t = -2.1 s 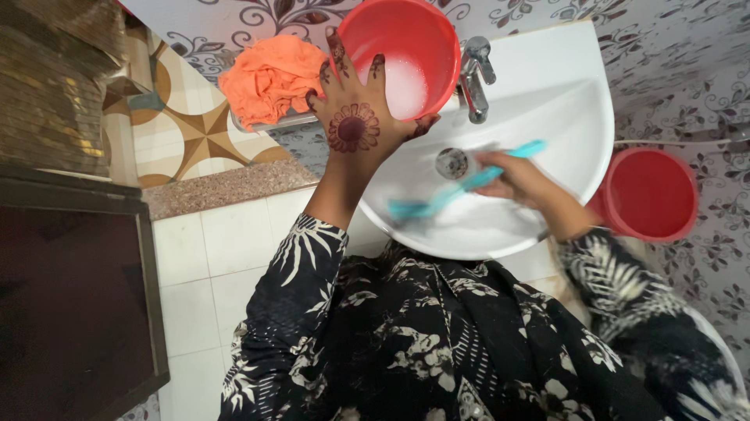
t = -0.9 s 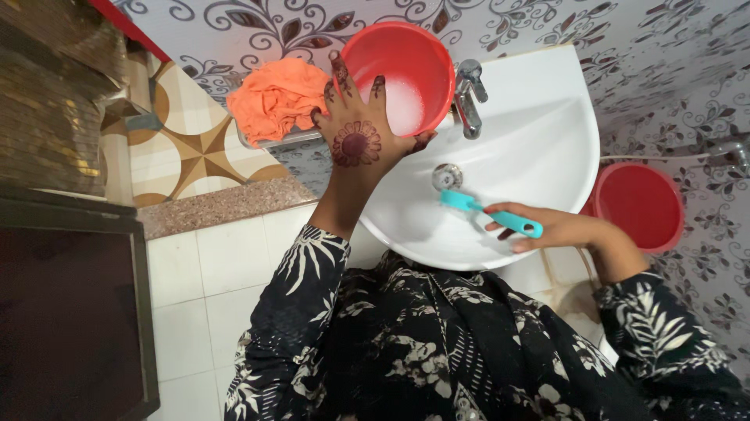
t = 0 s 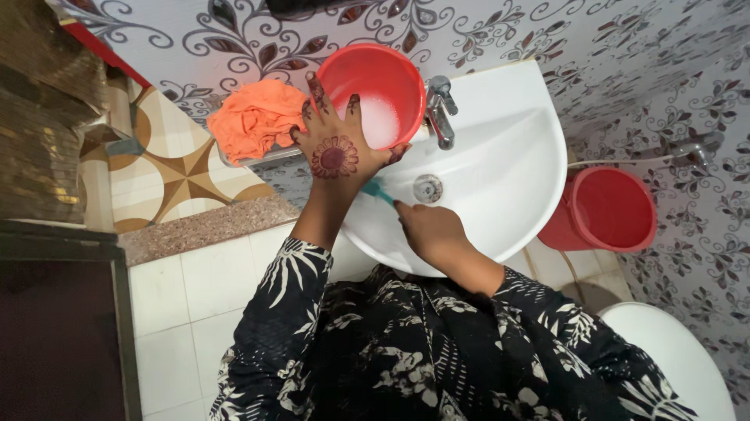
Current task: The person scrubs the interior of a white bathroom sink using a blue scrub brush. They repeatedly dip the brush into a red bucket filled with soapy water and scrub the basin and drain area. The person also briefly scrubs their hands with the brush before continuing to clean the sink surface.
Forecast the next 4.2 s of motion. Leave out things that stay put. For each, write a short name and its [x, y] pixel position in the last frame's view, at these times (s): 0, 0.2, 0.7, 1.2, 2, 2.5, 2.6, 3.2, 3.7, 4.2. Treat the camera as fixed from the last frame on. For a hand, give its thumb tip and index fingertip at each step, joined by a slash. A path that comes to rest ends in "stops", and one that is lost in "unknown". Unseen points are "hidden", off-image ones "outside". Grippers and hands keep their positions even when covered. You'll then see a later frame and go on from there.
turquoise long-handled scrub brush: [396, 205] [462, 192] [412, 197] [500, 153] [440, 178] [501, 157] [451, 194] [490, 224] [523, 194] [449, 234]
right hand: [413, 221]/[411, 213] [473, 206]/[463, 199] [434, 209]/[434, 204] [507, 158]/[511, 157] [464, 182]/[466, 178] [509, 166]/[509, 163] [475, 203]/[476, 193] [522, 213]/[515, 203] [536, 196]/[527, 190] [492, 260]/[474, 236]

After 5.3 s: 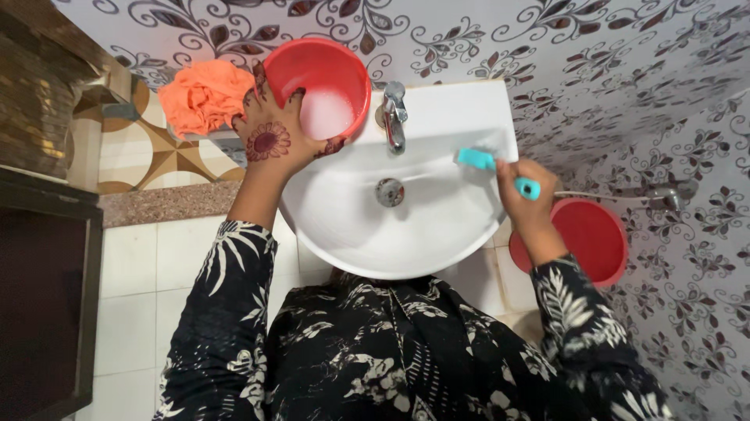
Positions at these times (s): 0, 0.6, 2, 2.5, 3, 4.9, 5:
turquoise long-handled scrub brush: [498, 171] [473, 187] [522, 158] [489, 161] [501, 167] [462, 179] [396, 197]
right hand: [496, 166]/[503, 184] [476, 149]/[479, 165] [516, 122]/[520, 132] [467, 139]/[475, 149] [486, 126]/[493, 137] [450, 153]/[455, 156] [405, 169]/[408, 177]

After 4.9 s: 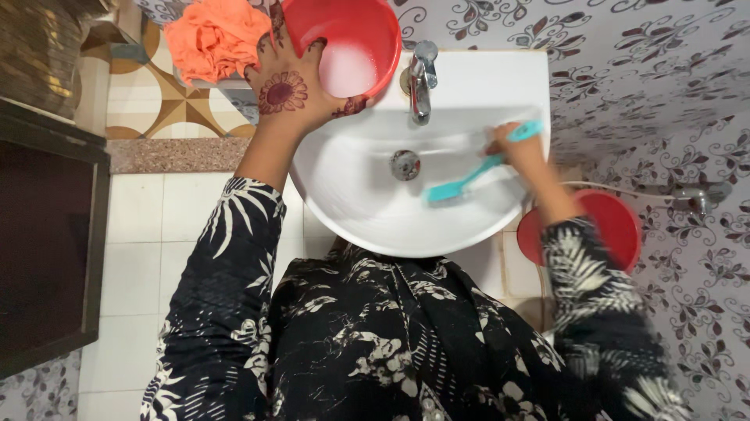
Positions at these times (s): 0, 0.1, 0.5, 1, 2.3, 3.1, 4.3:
turquoise long-handled scrub brush: [485, 166] [413, 178] [501, 145] [500, 147] [442, 157] [542, 123] [458, 179]
right hand: [477, 137]/[481, 141] [427, 149]/[428, 158] [484, 125]/[488, 141] [505, 114]/[502, 133] [451, 153]/[452, 153] [539, 108]/[538, 118] [457, 136]/[462, 153]

